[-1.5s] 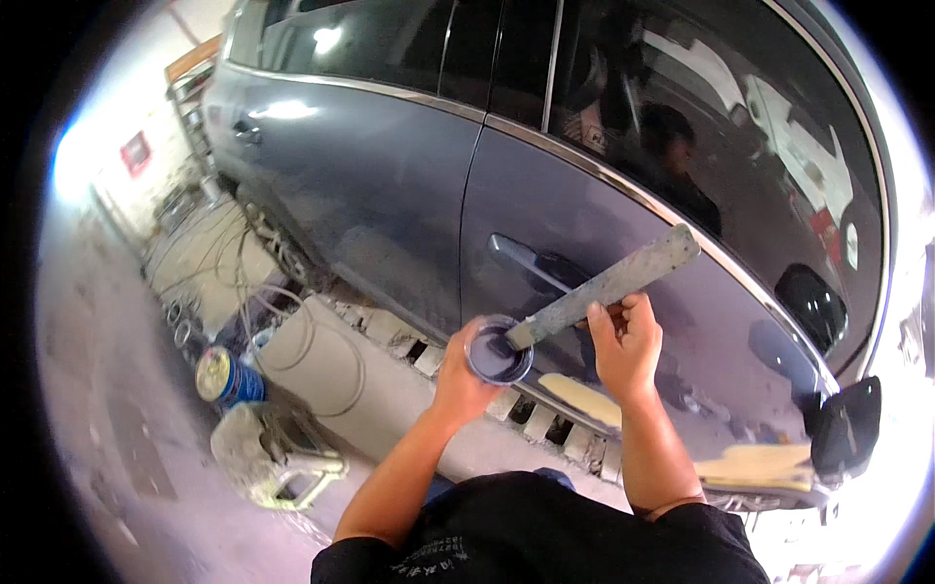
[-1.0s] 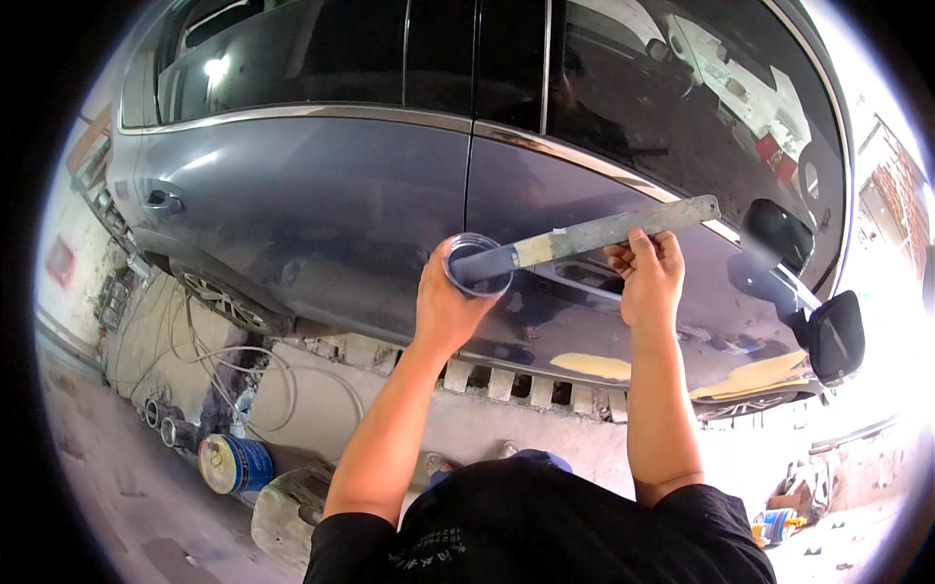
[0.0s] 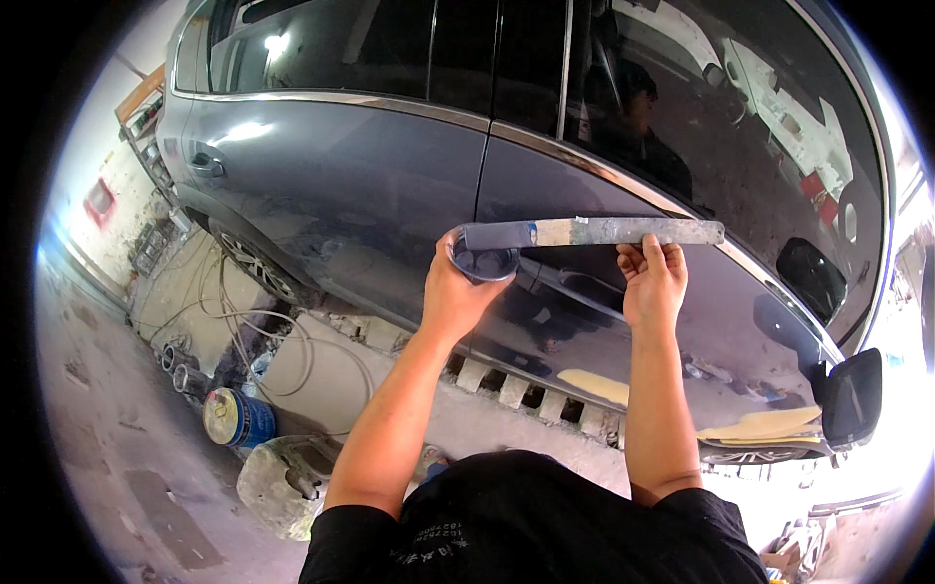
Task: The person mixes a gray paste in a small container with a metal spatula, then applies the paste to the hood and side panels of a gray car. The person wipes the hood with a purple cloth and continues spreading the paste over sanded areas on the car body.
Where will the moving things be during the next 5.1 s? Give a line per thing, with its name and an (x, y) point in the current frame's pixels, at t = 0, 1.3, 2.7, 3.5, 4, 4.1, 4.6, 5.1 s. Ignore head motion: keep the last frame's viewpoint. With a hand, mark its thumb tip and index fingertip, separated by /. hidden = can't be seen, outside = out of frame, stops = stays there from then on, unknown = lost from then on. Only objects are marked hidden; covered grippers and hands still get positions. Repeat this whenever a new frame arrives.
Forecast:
small clear cup of gray paste: (484, 254) (500, 443) (699, 525) (781, 532) (817, 505) (821, 502) (836, 491) (841, 477)
long flat metal spatula: (595, 232) (549, 421) (756, 538) (819, 535) (847, 511) (850, 507) (869, 485) (873, 467)
left hand: (509, 274)/(467, 231) (502, 460)/(499, 417) (685, 537)/(717, 512) (772, 542)/(792, 523) (811, 515)/(824, 499) (815, 511)/(827, 495) (832, 499)/(841, 479) (838, 486)/(845, 466)
right hand: (651, 236)/(649, 237) (536, 437)/(548, 427) (745, 541)/(751, 544) (815, 537)/(817, 541) (844, 513)/(845, 514) (848, 509)/(849, 510) (866, 488)/(868, 487) (870, 472)/(872, 473)

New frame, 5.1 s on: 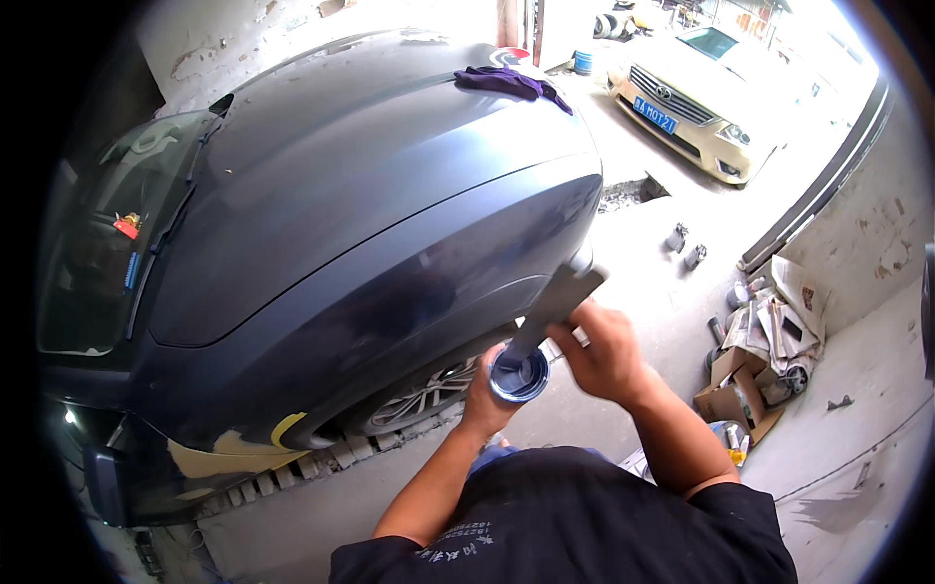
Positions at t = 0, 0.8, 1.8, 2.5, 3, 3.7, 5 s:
small clear cup of gray paste: (517, 372) (576, 297) (552, 232) (552, 228) (595, 235) (619, 216) (606, 198)
long flat metal spatula: (551, 312) (623, 200) (594, 190) (588, 187) (663, 164) (639, 155) (595, 151)
left hand: (534, 392)/(503, 345) (591, 314)/(560, 277) (570, 239)/(528, 224) (570, 234)/(527, 220) (609, 250)/(575, 216) (632, 221)/(602, 208) (620, 196)/(589, 196)
right hand: (552, 339)/(565, 334) (629, 215)/(633, 213) (628, 168)/(625, 172) (624, 165)/(622, 169) (665, 167)/(659, 166) (648, 133)/(644, 137) (606, 125)/(604, 127)

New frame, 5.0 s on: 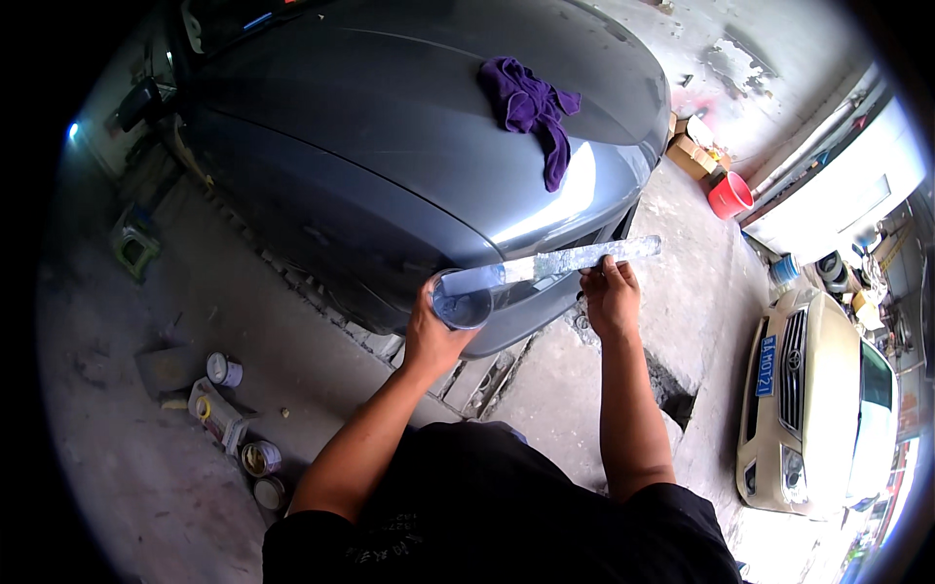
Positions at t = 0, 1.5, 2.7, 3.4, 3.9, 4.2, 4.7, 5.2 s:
small clear cup of gray paste: (462, 301) (477, 301) (246, 353) (178, 259) (199, 233) (214, 242) (300, 301) (370, 338)
long flat metal spatula: (554, 264) (571, 258) (171, 285) (159, 188) (184, 167) (198, 169) (281, 205) (364, 241)
left hand: (482, 320)/(443, 275) (497, 322)/(457, 275) (255, 364)/(247, 332) (187, 270)/(168, 248) (206, 248)/(192, 217) (224, 256)/(206, 224) (321, 315)/(283, 283) (397, 346)/(349, 319)
right hand: (610, 258)/(604, 256) (626, 243)/(620, 247) (179, 298)/(169, 270) (157, 200)/(164, 189) (178, 182)/(184, 176) (193, 185)/(199, 176) (279, 233)/(289, 224) (368, 263)/(372, 255)

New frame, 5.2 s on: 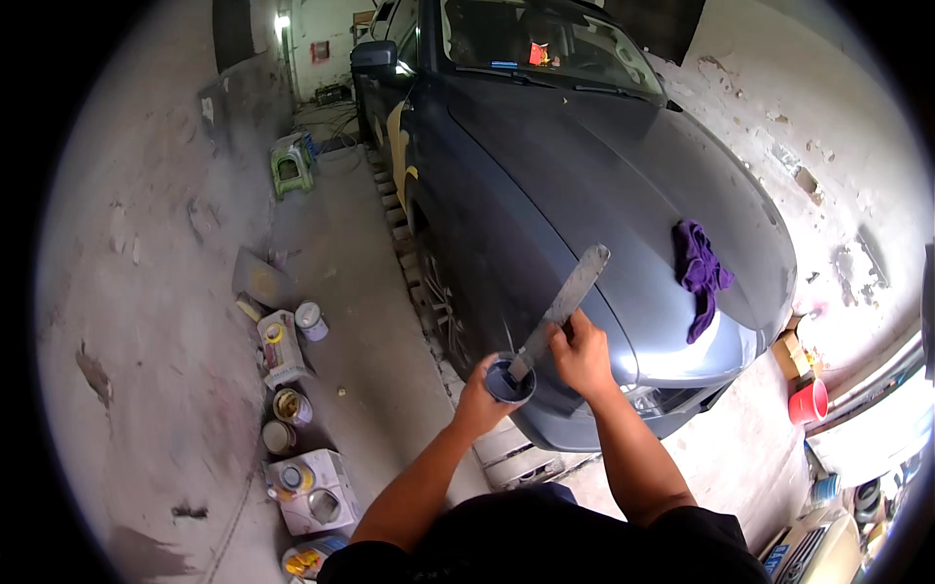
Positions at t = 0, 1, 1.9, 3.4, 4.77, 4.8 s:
small clear cup of gray paste: (508, 380) (590, 392) (595, 393) (389, 367) (284, 172) (285, 168)
long flat metal spatula: (561, 310) (676, 326) (678, 323) (341, 277) (260, 152) (261, 149)
left hand: (525, 397)/(501, 356) (609, 405)/(570, 379) (613, 407)/(573, 380) (400, 384)/(376, 348) (291, 177)/(276, 165) (293, 173)/(278, 162)
right hand: (556, 326)/(560, 322) (675, 334)/(671, 332) (684, 321)/(680, 319) (350, 302)/(352, 284) (383, 247)/(385, 250) (383, 246)/(385, 249)

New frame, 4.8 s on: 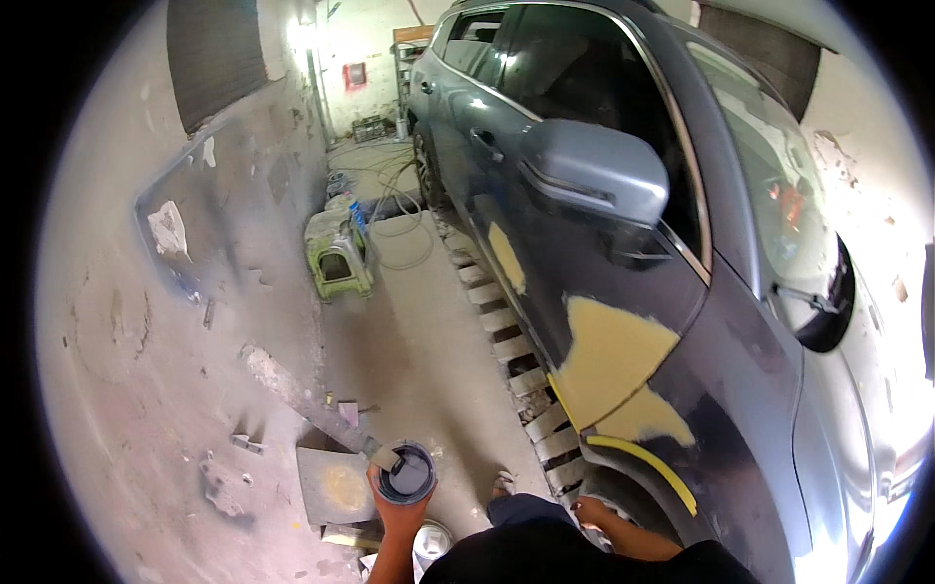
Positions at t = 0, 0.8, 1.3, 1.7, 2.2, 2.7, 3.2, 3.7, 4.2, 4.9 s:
small clear cup of gray paste: (405, 473) (340, 271) (345, 205) (349, 179) (346, 148) (353, 129) (356, 122) (364, 107) (383, 91) (397, 85)
long flat metal spatula: (317, 410) (294, 238) (312, 183) (317, 164) (322, 136) (330, 119) (338, 115) (353, 100) (386, 82) (408, 67)
left hand: (431, 486)/(380, 455) (356, 278)/(327, 260) (358, 209)/(336, 200) (361, 180)/(342, 173) (355, 150)/(341, 145) (361, 130)/(347, 126) (362, 124)/(353, 119) (368, 109)/(363, 105) (383, 92)/(386, 89) (393, 88)/(403, 82)
right hand: (572, 513)/(569, 509) (530, 404)/(528, 408) (467, 297)/(475, 304) (451, 240)/(454, 246) (449, 219)/(447, 219) (428, 187)/(426, 190) (415, 167)/(413, 171) (397, 155)/(395, 157) (395, 144)/(394, 147) (402, 71)/(405, 71)

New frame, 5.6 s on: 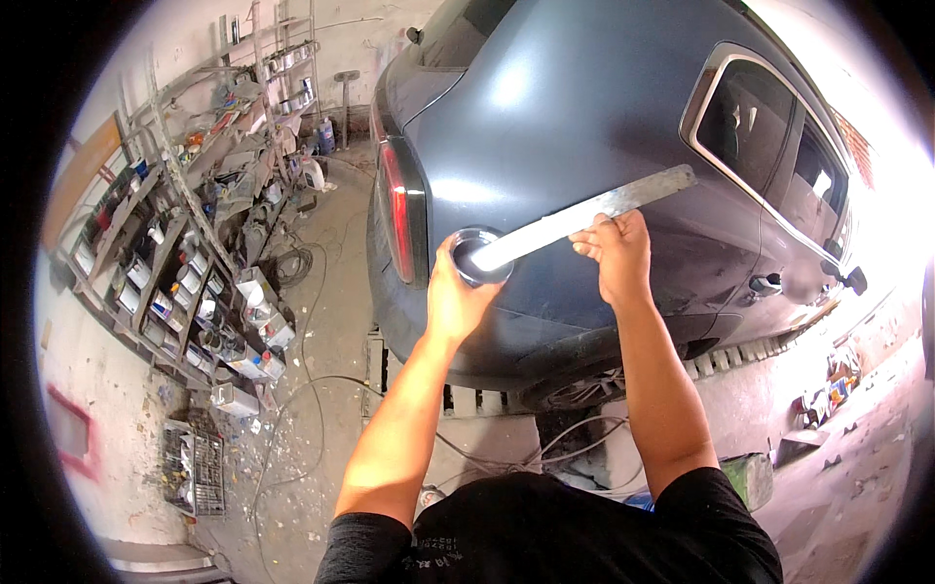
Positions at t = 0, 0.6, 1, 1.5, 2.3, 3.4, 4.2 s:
small clear cup of gray paste: (481, 257) (484, 248) (483, 248) (479, 245) (480, 254) (566, 371) (659, 441)
long flat metal spatula: (583, 216) (578, 217) (576, 219) (575, 220) (561, 183) (636, 299) (723, 371)
left hand: (502, 277)/(456, 234) (504, 263)/(454, 229) (502, 263)/(453, 229) (501, 261)/(451, 229) (497, 268)/(446, 240) (563, 393)/(549, 337) (660, 455)/(671, 424)
right hand: (599, 214)/(600, 217) (613, 219)/(611, 215) (609, 223)/(608, 223) (606, 225)/(605, 224) (590, 174)/(588, 176) (612, 332)/(623, 331) (718, 398)/(731, 378)

